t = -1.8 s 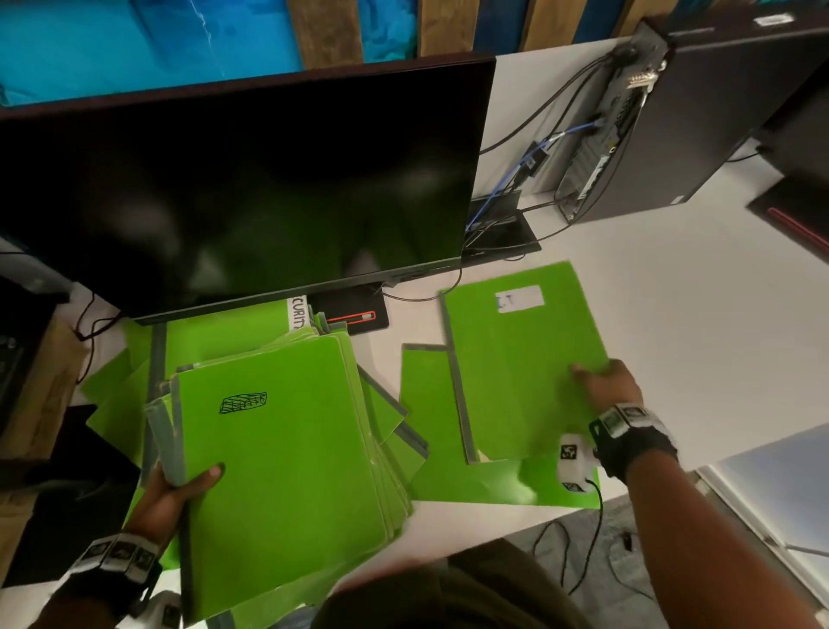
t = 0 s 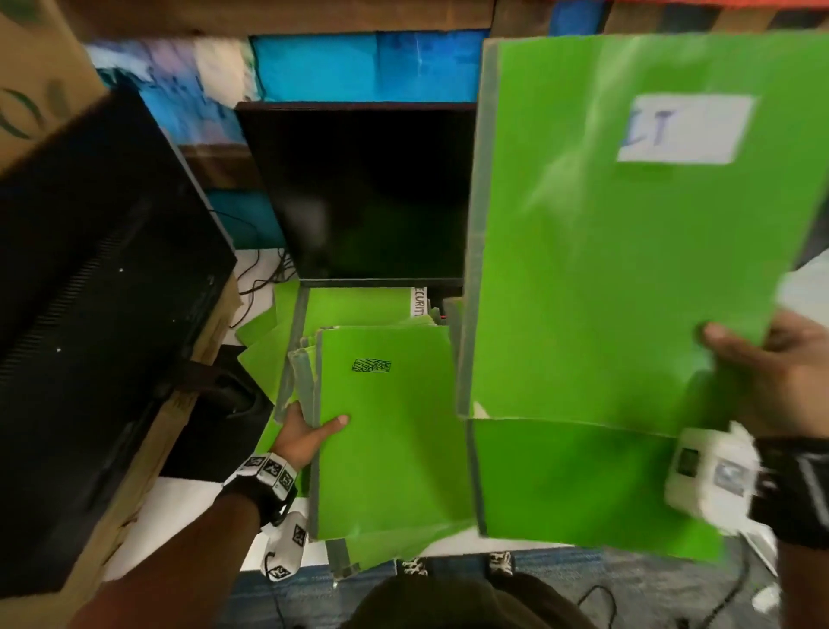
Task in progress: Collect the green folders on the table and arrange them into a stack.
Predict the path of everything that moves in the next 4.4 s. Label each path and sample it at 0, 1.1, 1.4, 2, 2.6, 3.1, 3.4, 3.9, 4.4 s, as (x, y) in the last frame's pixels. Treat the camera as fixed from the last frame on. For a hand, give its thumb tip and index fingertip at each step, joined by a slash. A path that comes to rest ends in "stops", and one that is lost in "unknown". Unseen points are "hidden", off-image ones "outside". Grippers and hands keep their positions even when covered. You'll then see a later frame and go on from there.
stack of green folders: (389, 434) (391, 453) (387, 449) (369, 451) (401, 460) (393, 473) (365, 491) (357, 496) (364, 486)
green folders labelled I.T: (635, 246) (416, 387) (424, 391) (362, 433) (393, 442) (390, 451) (362, 469) (348, 471) (359, 468)
green folders with black SECURITY label: (363, 307) (363, 307) (363, 307) (363, 307) (363, 307) (363, 307) (415, 321) (510, 358) (559, 379)
left hand: (349, 415)/(313, 402) (356, 431)/(320, 410) (336, 427)/(321, 409) (320, 442)/(286, 413) (349, 452)/(322, 417) (349, 471)/(320, 428) (318, 493)/(293, 450) (302, 496)/(278, 451) (312, 488)/(289, 443)
right hand: (710, 328)/(717, 317) (476, 371)/(475, 347) (478, 371)/(483, 336) (469, 388)/(488, 372) (536, 389)/(542, 367) (461, 372)/(485, 352) (445, 372)/(480, 357) (562, 361)/(569, 349) (607, 371)/(620, 362)

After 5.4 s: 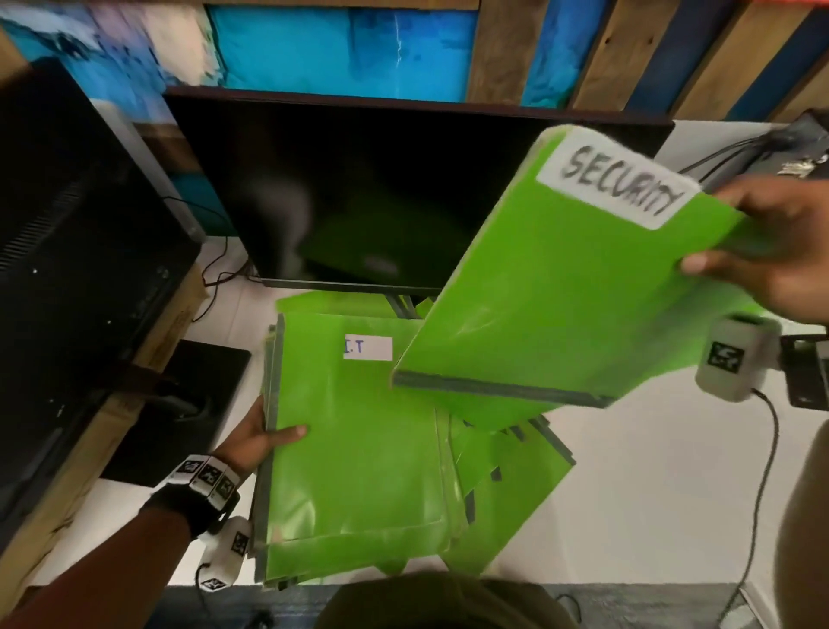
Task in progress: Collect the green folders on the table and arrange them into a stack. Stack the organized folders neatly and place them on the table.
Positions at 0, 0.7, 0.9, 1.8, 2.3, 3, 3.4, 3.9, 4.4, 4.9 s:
stack of green folders: (360, 451) (338, 489) (336, 456) (338, 459) (355, 461) (366, 468) (406, 451) (489, 444) (587, 452) (590, 456)
green folders labelled I.T: (363, 428) (324, 459) (326, 432) (322, 437) (303, 439) hidden hidden hidden hidden hidden
green folders with black SECURITY label: (576, 279) (333, 283) (419, 362) (415, 435) (394, 446) (368, 488) (414, 500) (562, 488) (659, 447) (671, 435)
plain green folders with grey spines: hidden hidden hidden hidden hidden hidden hidden (335, 392) (378, 441) (361, 441)
left hand: (310, 432)/(297, 393) (312, 430)/(298, 403) (306, 433)/(296, 397) (306, 442)/(289, 395) (299, 429)/(283, 400) (322, 458)/(291, 413) (365, 454)/(347, 402) (449, 412)/(418, 367) (396, 415)/(453, 369) (394, 408)/(431, 377)
right hand: (684, 252)/(682, 221) (502, 288)/(509, 253) (553, 387)/(563, 373) (509, 418)/(517, 410) (483, 398)/(483, 384) (435, 409)/(442, 387) (477, 395)/(488, 369) (548, 404)/(547, 408) (659, 432)/(656, 443) (659, 436)/(655, 458)

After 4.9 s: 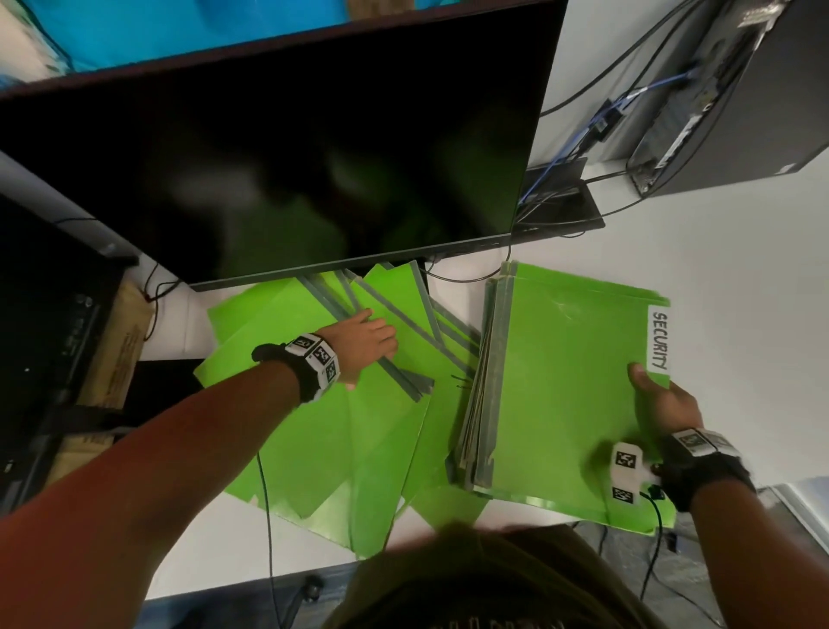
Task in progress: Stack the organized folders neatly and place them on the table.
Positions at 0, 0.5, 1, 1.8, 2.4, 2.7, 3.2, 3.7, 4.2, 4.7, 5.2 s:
stack of green folders: (570, 396) (569, 397) (568, 393) (591, 466) (561, 408) (559, 404) (563, 402) (563, 402) (566, 401) (566, 401) (591, 460)
green folders with black SECURITY label: (576, 399) (574, 401) (574, 398) (600, 447) (657, 357) (661, 350) hidden hidden hidden hidden hidden
plain green folders with grey spines: (330, 428) (348, 443) (324, 437) (546, 323) (567, 395) (565, 384) (572, 383) (573, 383) (571, 382) (572, 383) (650, 348)
green folders with red H.R. label: hidden hidden hidden (406, 385) (406, 385) (432, 375) (373, 410) (413, 416) (394, 443) (417, 492) (662, 391)
left hand: (356, 389)/(391, 348) (386, 409)/(411, 359) (367, 404)/(381, 368) (519, 256)/(522, 210) (518, 340)/(475, 287) (413, 341)/(453, 311) (372, 401)/(411, 341) (410, 408)/(449, 346) (410, 411)/(426, 348) (370, 338)/(382, 319) (501, 275)/(484, 265)

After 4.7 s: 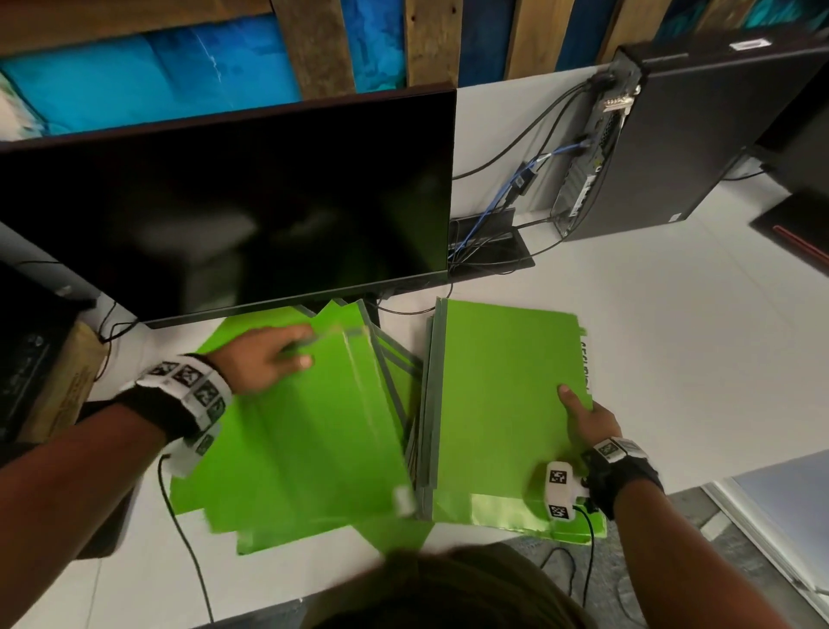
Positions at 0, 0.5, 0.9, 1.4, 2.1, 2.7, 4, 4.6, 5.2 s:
stack of green folders: (508, 421) (532, 476) (504, 424) (504, 416) (505, 419) (506, 418) (503, 422) (521, 416) (521, 418)
plain green folders with grey spines: (508, 402) (570, 367) hidden hidden hidden hidden hidden hidden hidden
green folders with red H.R. label: (304, 434) (509, 367) (537, 406) (513, 412) (507, 414) (506, 418) hidden hidden hidden
green folder with red SECURITY label: (360, 436) (360, 436) (360, 436) (342, 404) (316, 415) (335, 357) (524, 397) (534, 392) (534, 390)
plain green folders with grey spines: hidden hidden hidden hidden hidden hidden (325, 403) (366, 442) (340, 424)
left hand: (315, 361)/(328, 345) (436, 305)/(424, 298) (461, 348)/(436, 319) (339, 424)/(399, 408) (326, 460)/(394, 426) (367, 414)/(373, 377) (447, 368)/(431, 339) (393, 424)/(408, 359) (328, 405)/(369, 347)
right hand: (561, 385)/(567, 410) (567, 388)/(563, 409) (562, 389)/(562, 401) (558, 384)/(564, 403) (558, 385)/(564, 403) (558, 385)/(562, 405) (555, 399)/(559, 403) (574, 395)/(584, 402) (571, 397)/(579, 400)

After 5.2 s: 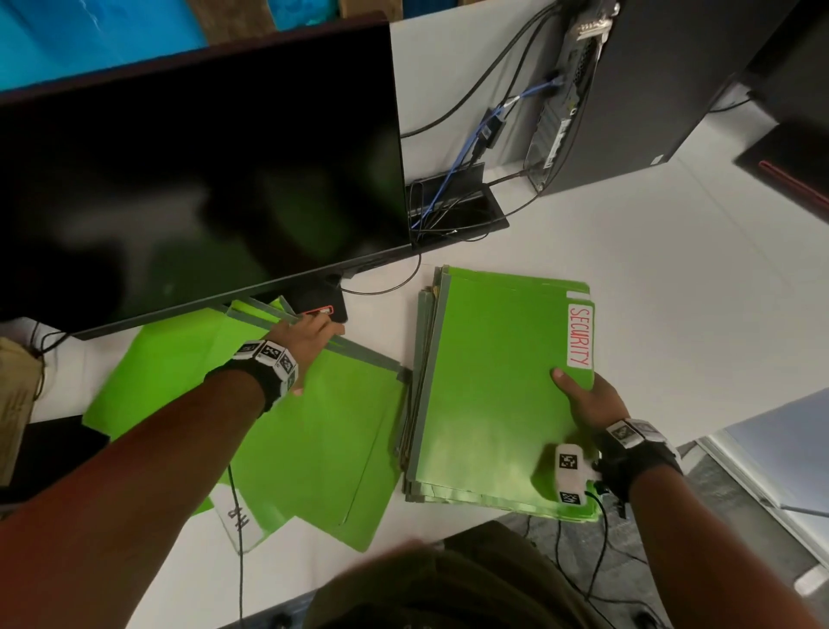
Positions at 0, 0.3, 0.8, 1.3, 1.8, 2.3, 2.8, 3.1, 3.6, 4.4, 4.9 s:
stack of green folders: (501, 393) (501, 395) (506, 400) (495, 461) (492, 412) (494, 402) (497, 397) (494, 394) (477, 394) (480, 390) (480, 451)
green folder with red SECURITY label: (508, 386) (507, 388) (519, 387) (576, 367) (585, 349) hidden hidden hidden hidden hidden hidden
plain green folders with grey spines: (311, 421) (299, 423) (361, 360) (482, 334) (496, 373) (497, 399) (496, 401) (493, 400) (477, 393) (476, 396) (490, 466)
plain green folders with grey spines: hidden hidden (305, 482) (305, 482) (305, 482) (305, 482) (270, 463) (198, 462) (229, 442) (73, 578) (398, 416)
left hand: (295, 402)/(335, 335) (299, 396)/(325, 335) (312, 321)/(327, 281) (431, 307)/(418, 281) (436, 350)/(413, 308) (437, 346)/(419, 309) (345, 407)/(361, 346) (257, 422)/(294, 356) (267, 417)/(303, 333) (256, 384)/(274, 361) (399, 260)/(391, 220)
right hand: (552, 369)/(561, 369) (554, 370)/(561, 372) (552, 371)/(560, 373) (574, 366)/(569, 372) (564, 362)/(563, 369) (548, 377)/(554, 380) (551, 377)/(556, 378) (550, 374)/(554, 377) (535, 377)/(541, 382) (535, 379)/(542, 384) (539, 385)/(541, 388)

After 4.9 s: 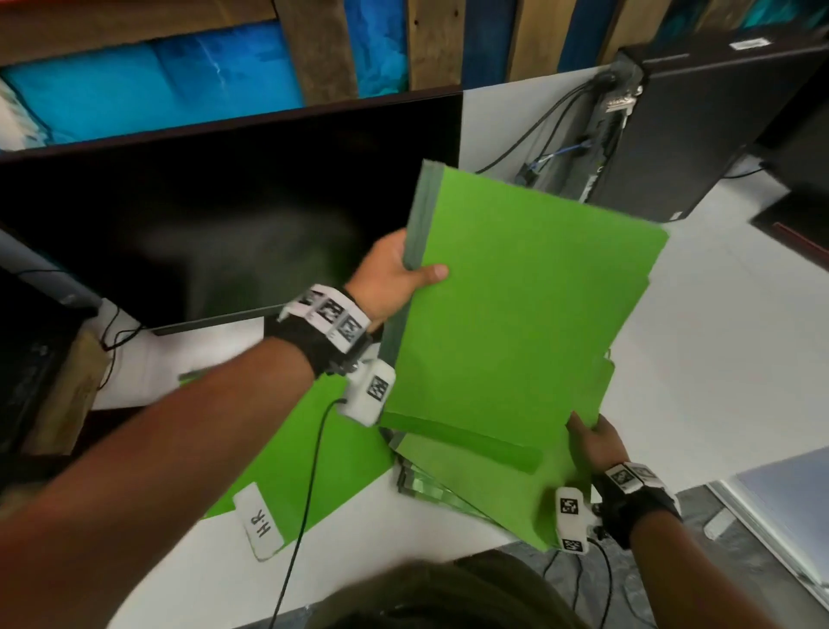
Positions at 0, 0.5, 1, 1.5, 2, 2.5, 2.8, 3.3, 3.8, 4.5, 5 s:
stack of green folders: (505, 473) (496, 422) (514, 414) (508, 415) (510, 412) (509, 413) (507, 412) (522, 431) (505, 416) (540, 349) (399, 358)
plain green folders with grey spines: (518, 318) (526, 378) (533, 391) (512, 400) (508, 391) (508, 384) (507, 387) (535, 420) hidden hidden hidden
green folders with black H.R label: (304, 454) (304, 454) (304, 454) (283, 427) (258, 417) (274, 434) (277, 432) (440, 305) (545, 393) (563, 352) (359, 391)
left hand: (453, 275)/(448, 244) (470, 314)/(450, 289) (470, 406)/(447, 335) (320, 444)/(375, 407) (297, 404)/(308, 338) (305, 409)/(291, 354) (296, 381)/(293, 347) (371, 254)/(368, 218) (470, 344)/(437, 321) (469, 357)/(437, 302) (328, 418)/(333, 358)
right hand: (565, 410)/(567, 416) (593, 397)/(582, 411) (561, 389)/(565, 413) (558, 394)/(566, 417) (557, 395)/(566, 417) (558, 395)/(564, 415) (556, 395)/(564, 414) (561, 394)/(565, 411) (594, 382)/(569, 408) (575, 385)/(601, 344) (460, 390)/(466, 333)

